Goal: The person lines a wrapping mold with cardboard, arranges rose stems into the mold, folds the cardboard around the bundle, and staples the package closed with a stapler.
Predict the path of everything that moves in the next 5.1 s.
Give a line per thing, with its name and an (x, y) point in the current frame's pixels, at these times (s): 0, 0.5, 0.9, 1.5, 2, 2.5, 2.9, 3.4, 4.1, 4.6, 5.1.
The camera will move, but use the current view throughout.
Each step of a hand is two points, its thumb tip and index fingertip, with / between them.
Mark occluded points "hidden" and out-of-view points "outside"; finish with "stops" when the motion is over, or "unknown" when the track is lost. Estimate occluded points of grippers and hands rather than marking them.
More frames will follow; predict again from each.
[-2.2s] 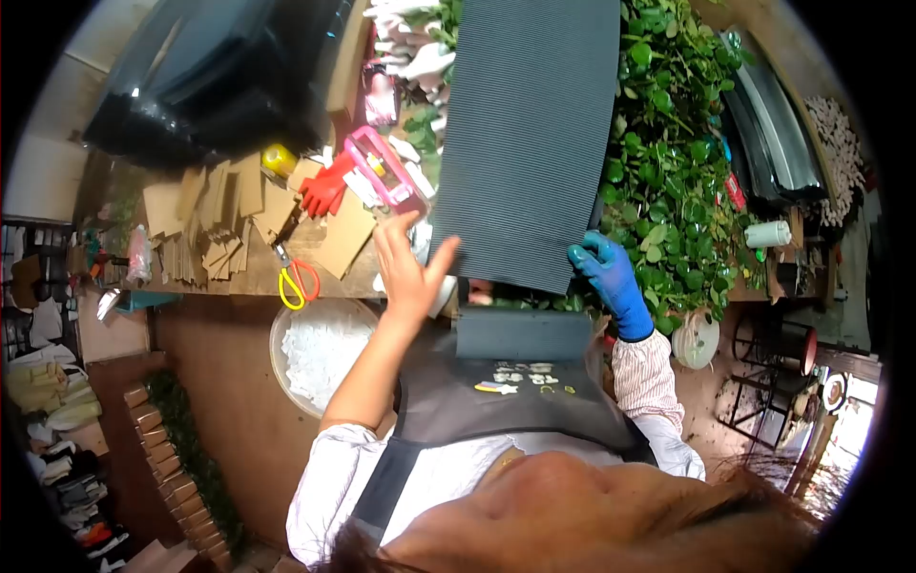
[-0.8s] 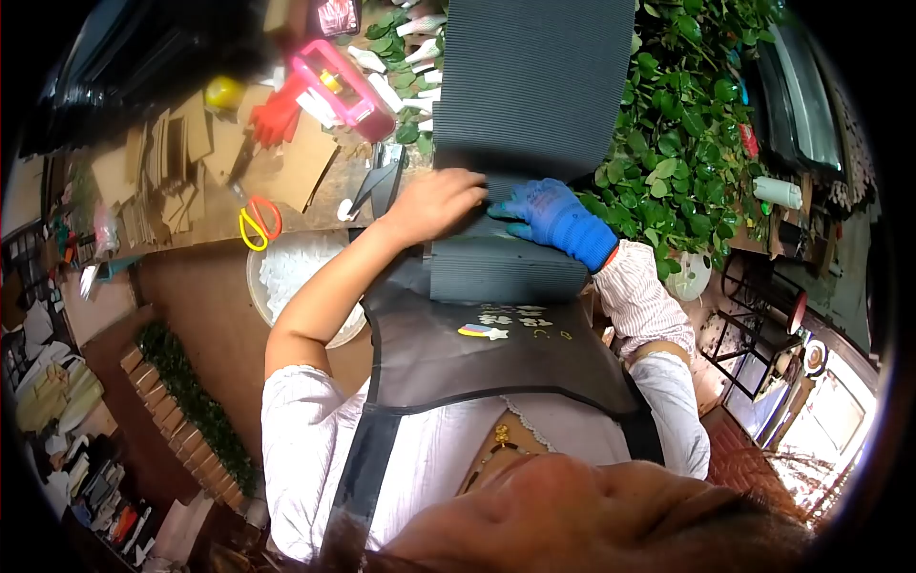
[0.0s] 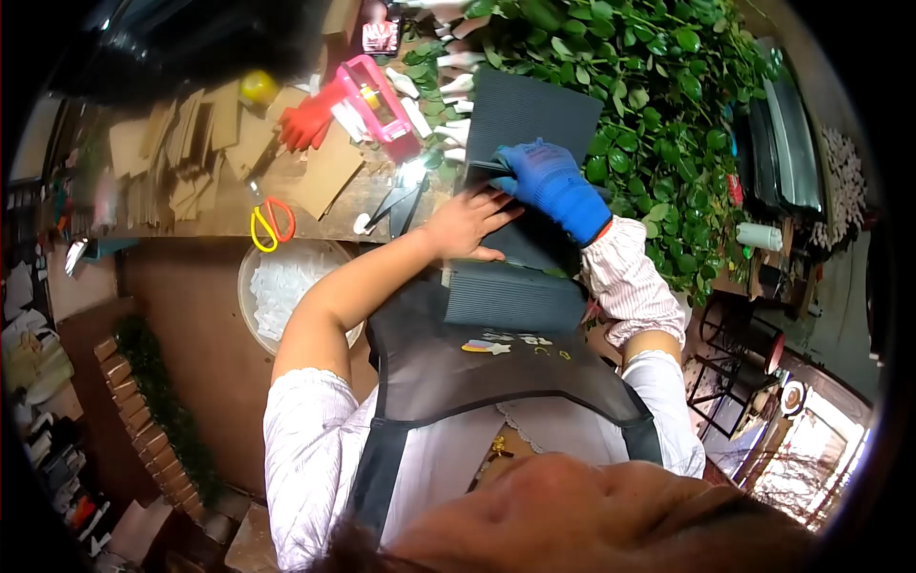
dark corrugated wrapping sheet: (527, 158) (548, 139) (549, 147) (544, 149) (540, 155) (537, 147) (554, 139) (529, 170) stops
brown cardboard piece: (329, 175) (316, 180) (397, 211) (467, 198) (495, 228) (495, 235) (504, 219) (498, 224) (502, 228) (503, 217) (504, 219)
leafy rose stem: hidden hidden hidden hidden hidden hidden hidden (622, 127) (584, 252) (576, 265) (566, 262)
left hand: (503, 256)/(519, 209) (500, 248)/(508, 211) (495, 248)/(505, 215) (496, 256)/(509, 219) (480, 242)/(489, 212) (490, 233)/(489, 230) (493, 235)/(494, 228) (490, 236)/(497, 226) (497, 262)/(494, 201) (493, 260)/(503, 241) (486, 258)/(497, 243)
right hand: (506, 185)/(498, 157) (335, 181)/(319, 172) (431, 222)/(423, 201) (497, 214)/(501, 189) (506, 225)/(518, 244) (539, 235)/(530, 223) (616, 123)/(639, 93) (638, 131)/(639, 116) (659, 260)/(657, 247) (627, 211)/(628, 206) (624, 131)/(632, 133)

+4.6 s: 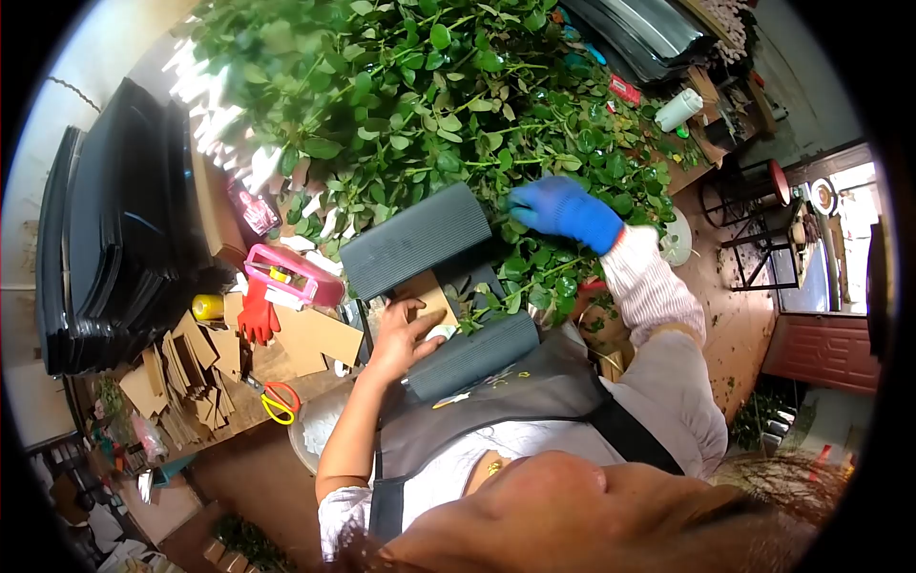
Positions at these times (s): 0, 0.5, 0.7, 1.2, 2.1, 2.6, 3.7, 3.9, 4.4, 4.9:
leafy rose stem: hidden hidden (395, 107) (437, 124) (511, 284) (503, 279) (500, 293) stops
leafy rose stem: hidden hidden hidden hidden (438, 158) (468, 195) (472, 221) (502, 274) (495, 283) (504, 283)
leafy rose stem: hidden hidden hidden hidden hidden hidden hidden hidden (385, 80) (461, 101)
left hand: (440, 340)/(439, 320) (434, 342)/(435, 324) (436, 343)/(441, 324) (440, 343)/(440, 325) (437, 343)/(425, 320) (439, 342)/(428, 320) (430, 330)/(424, 321) (428, 327)/(398, 288) (420, 324)/(420, 303) (423, 311)/(419, 304)
right hand: (518, 218)/(519, 211) (460, 160)/(473, 150) (400, 118)/(401, 113) (489, 100)/(471, 92) (450, 153)/(433, 132) (498, 204)/(481, 188) (558, 190)/(533, 176) (545, 257)/(532, 247) (390, 72)/(371, 55) (521, 102)/(510, 80)

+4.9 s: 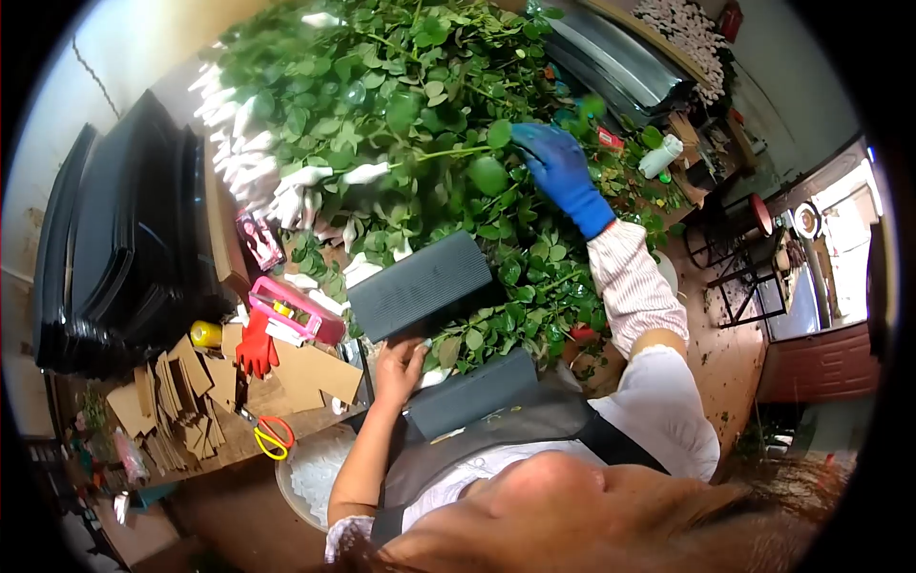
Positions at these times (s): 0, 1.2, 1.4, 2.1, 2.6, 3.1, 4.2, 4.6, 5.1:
leafy rose stem: (465, 152) (487, 309) (489, 312) (485, 311) (478, 311) (470, 324) hidden hidden hidden
leafy rose stem: hidden (432, 81) (424, 172) (384, 209) hidden hidden hidden hidden hidden
leafy rose stem: hidden hidden hidden (375, 124) (488, 193) (483, 303) (450, 313) stops
white mesh bud sleeves: hidden hidden hidden hidden (395, 236) (408, 336) (411, 352) (358, 348) (355, 369)
left hand: (424, 350)/(419, 343) (423, 352)/(408, 333) (424, 352)/(411, 339) (423, 351)/(410, 336) (423, 350)/(406, 326) (421, 352)/(408, 330) (388, 342)/(385, 350) (344, 354)/(353, 362) (348, 363)/(350, 367)
right hand: (519, 154)/(510, 133) (472, 85)/(474, 66) (506, 159)/(488, 144) (397, 142)/(392, 141) (561, 192)/(546, 169) (538, 284)/(523, 250) (440, 329)/(457, 315) (443, 329)/(459, 315) (443, 340)/(457, 317)

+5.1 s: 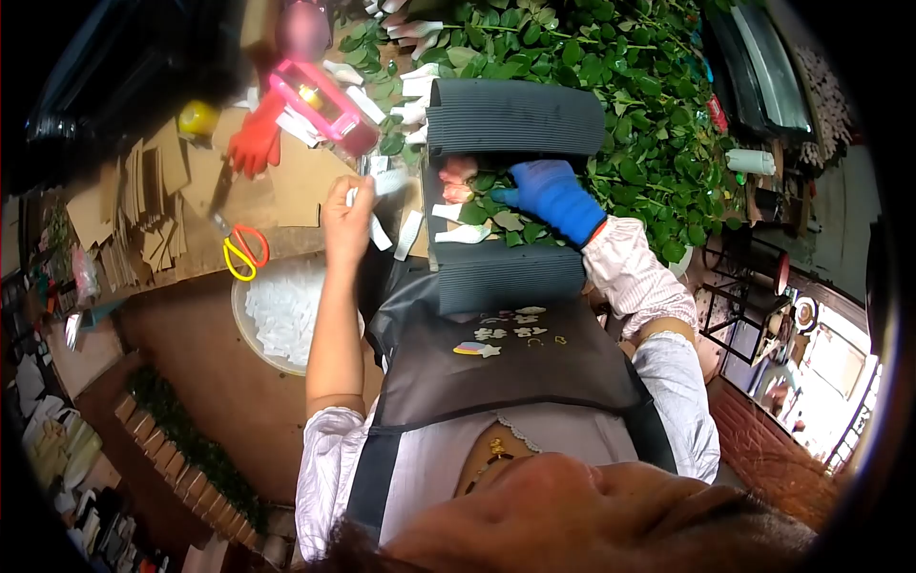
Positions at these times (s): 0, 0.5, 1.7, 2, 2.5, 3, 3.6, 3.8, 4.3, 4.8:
white mesh bud sleeves: (379, 193) (415, 224) (423, 217) (424, 216) (423, 221) (428, 201) (427, 188) (364, 236) hidden hidden
left hand: (374, 183)/(374, 189) (407, 205)/(408, 220) (451, 186)/(439, 188) (449, 188)/(445, 189) (458, 196)/(451, 200) (452, 193)/(439, 181) (435, 187)/(424, 177) (371, 214)/(365, 213) (361, 263)/(355, 259) (465, 242)/(438, 176)
right hand: (493, 198)/(515, 180) (495, 219)/(511, 186) (486, 185)/(497, 177) (487, 183)/(499, 176) (488, 185)/(501, 175) (489, 186)/(501, 175) (492, 185)/(502, 173) (496, 173)/(504, 159) (492, 239)/(503, 227) (488, 227)/(490, 214)

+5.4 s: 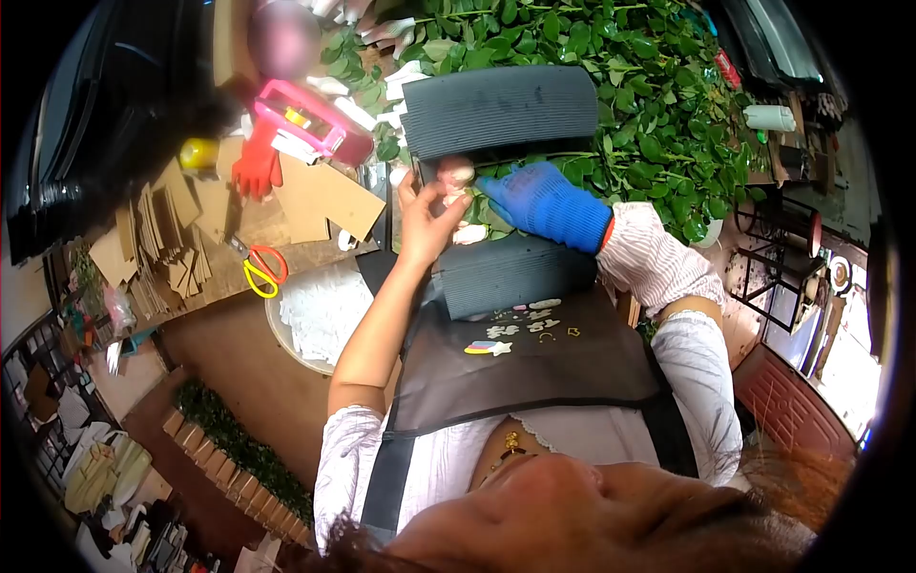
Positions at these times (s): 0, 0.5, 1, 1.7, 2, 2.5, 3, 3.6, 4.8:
dark corrugated wrapping sheet: (501, 115) (501, 115) (501, 115) (497, 105) (546, 150) (512, 179) (503, 167) (502, 127) (510, 162)
brown cardboard piece: (352, 205) (352, 205) (352, 205) (352, 205) (352, 205) (352, 205) (352, 205) (337, 204) (475, 200)
left hand: (469, 204)/(453, 188) (467, 199)/(438, 172) (460, 189)/(443, 171) (461, 190)/(452, 154) (456, 190)/(448, 160) (502, 225)/(508, 175) (498, 227)/(518, 177) (495, 240)/(517, 207) (456, 222)/(462, 179)
right hand: (498, 200)/(490, 187) (486, 188)/(481, 171) (497, 186)/(477, 167) (581, 98)/(568, 77) (612, 201)/(596, 154) (538, 218)/(520, 171) (520, 266)/(498, 232) (346, 185)/(313, 153) (495, 192)/(512, 192)

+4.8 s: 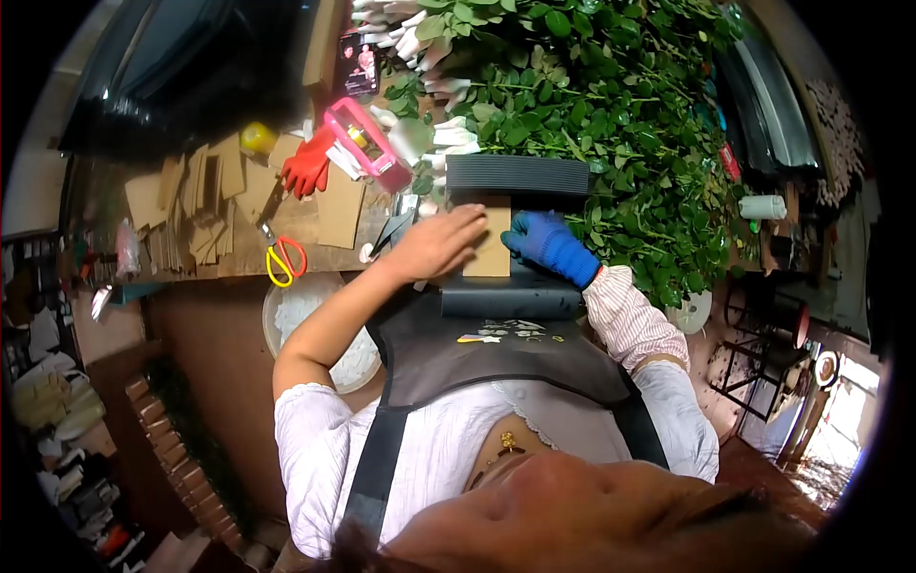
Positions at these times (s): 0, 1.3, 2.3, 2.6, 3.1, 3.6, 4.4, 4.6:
bunch of leafy roses: hidden outside (525, 27) (550, 126) stops
left hand: (468, 253)/(481, 218) (480, 252)/(496, 231) (486, 260)/(500, 230) (486, 260)/(502, 229) (486, 259)/(499, 230) (486, 259)/(499, 229) (479, 257)/(490, 234) (478, 258)/(487, 237)
right hand: (504, 238)/(518, 242) outside (545, 41)/(545, 45) (559, 155)/(566, 141) (577, 55)/(579, 23) (810, 203)/(803, 146) (584, 6)/outside (663, 92)/(649, 46)

